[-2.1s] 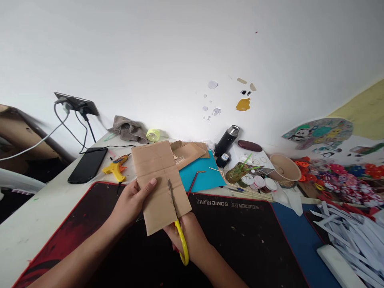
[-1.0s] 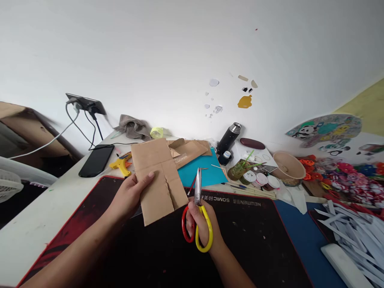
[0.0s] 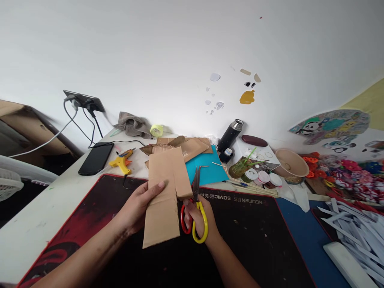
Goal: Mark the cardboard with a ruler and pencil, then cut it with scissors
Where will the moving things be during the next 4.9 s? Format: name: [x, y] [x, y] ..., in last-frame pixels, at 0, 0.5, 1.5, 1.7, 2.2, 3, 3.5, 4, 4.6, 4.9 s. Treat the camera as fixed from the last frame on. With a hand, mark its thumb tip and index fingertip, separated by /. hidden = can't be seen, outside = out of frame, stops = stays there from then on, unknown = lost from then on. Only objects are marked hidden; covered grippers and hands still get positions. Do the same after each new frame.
brown cardboard piece: [166, 190] [154, 177] [165, 194] [165, 195] [168, 197] [150, 171] [149, 172] [151, 176] [148, 174] [151, 177]
scissors with red and yellow handles: [196, 205] [198, 204] [200, 204] [201, 204] [203, 204] [190, 215] [177, 219] [176, 221] stops
left hand: [171, 183]/[167, 184] [158, 173]/[156, 174] [171, 187]/[167, 187] [173, 189]/[169, 191] [174, 190]/[169, 190] [150, 168]/[151, 167] [148, 168]/[150, 167] [151, 172]/[153, 173] [149, 170]/[151, 170] [152, 174]/[153, 174]
right hand: [181, 198]/[186, 206] [191, 194]/[187, 199] [185, 196]/[187, 200] [187, 196]/[187, 199] [190, 194]/[190, 197] [174, 217]/[172, 212] [162, 228]/[162, 221] [160, 232]/[160, 222] stops

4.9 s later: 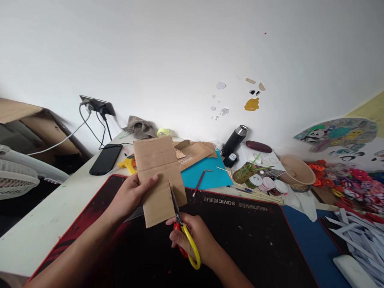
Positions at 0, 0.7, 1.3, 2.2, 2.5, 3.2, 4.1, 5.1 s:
brown cardboard piece: [159, 178] [161, 184] [165, 188] [166, 192] [165, 188] [166, 193] [167, 192] [169, 199]
scissors with red and yellow handles: [180, 224] [183, 224] [187, 224] [189, 225] [188, 220] [190, 227] [187, 226] [190, 228]
left hand: [161, 175]/[160, 175] [166, 182]/[163, 181] [169, 183]/[167, 189] [172, 190]/[167, 203] [169, 182]/[168, 188] [170, 180]/[167, 184] [170, 177]/[168, 180] [173, 182]/[171, 187]
right hand: [166, 233]/[166, 226] [169, 223]/[169, 228] [172, 225]/[176, 229] [173, 230]/[179, 233] [173, 223]/[178, 228] [173, 230]/[178, 231] [170, 229]/[170, 228] [176, 235]/[173, 234]

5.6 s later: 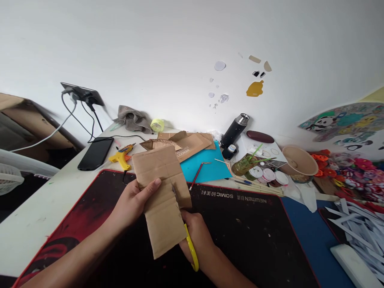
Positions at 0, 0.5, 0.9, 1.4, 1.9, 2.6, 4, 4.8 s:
scissors with red and yellow handles: [184, 225] [184, 219] [186, 217] [187, 218] [187, 219] [184, 220] [190, 230] [187, 225]
left hand: [165, 178]/[164, 182] [159, 166]/[159, 171] [162, 170]/[160, 177] [160, 169]/[161, 173] [162, 173]/[160, 177] [165, 167]/[163, 174] [167, 179]/[162, 193] [167, 175]/[162, 189]
right hand: [169, 231]/[165, 229] [170, 223]/[168, 224] [172, 222]/[169, 222] [169, 223]/[165, 221] [169, 224]/[166, 222] [169, 225]/[164, 225] [168, 231]/[167, 229] [172, 234]/[168, 231]

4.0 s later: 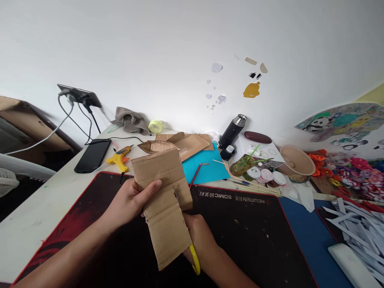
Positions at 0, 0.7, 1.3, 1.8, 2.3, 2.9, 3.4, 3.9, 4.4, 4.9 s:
left hand: [164, 182]/[159, 195] [164, 177]/[159, 192] [167, 181]/[159, 196] [167, 187]/[158, 204] [168, 183]/[159, 198] [168, 178]/[160, 194] [170, 185]/[162, 200] [169, 186]/[159, 205] [170, 183]/[161, 198] [169, 181]/[160, 197]

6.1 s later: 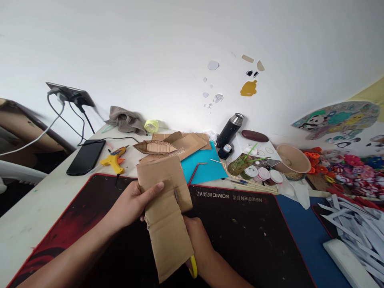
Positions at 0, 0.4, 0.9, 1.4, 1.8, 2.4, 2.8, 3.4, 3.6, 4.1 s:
brown cardboard piece: [165, 213] [163, 209] [162, 212] [163, 217] [165, 219] [164, 217] [164, 215] [165, 217] [165, 219] [165, 221]
left hand: [167, 183]/[161, 199] [163, 179]/[161, 189] [162, 184]/[161, 193] [162, 188]/[158, 205] [165, 190]/[162, 204] [165, 190]/[164, 203] [167, 187]/[166, 194] [167, 188]/[163, 202] [169, 191]/[164, 203] [168, 194]/[161, 209]

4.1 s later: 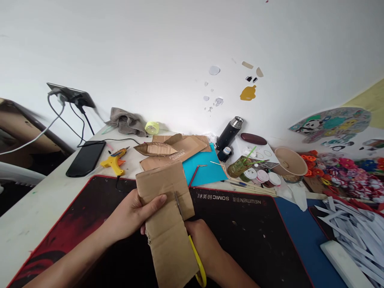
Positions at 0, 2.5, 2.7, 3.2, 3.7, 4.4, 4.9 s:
brown cardboard piece: [167, 222] [170, 182] [171, 174] [171, 162] [188, 189] [183, 188] [174, 176]
scissors with red and yellow handles: [190, 238] [220, 198] [217, 198] [200, 208] [187, 234] [185, 236] [183, 225]
left hand: [170, 196]/[163, 211] [157, 183]/[156, 191] [171, 212]/[177, 210] [170, 178]/[169, 187] [175, 192]/[179, 196] [173, 191]/[173, 205] [164, 180]/[166, 184]
right hand: [169, 242]/[164, 245] [212, 183]/[210, 193] [215, 180]/[211, 189] [193, 192]/[189, 202] [182, 207]/[160, 218] [176, 229]/[159, 226] [171, 217]/[164, 222]

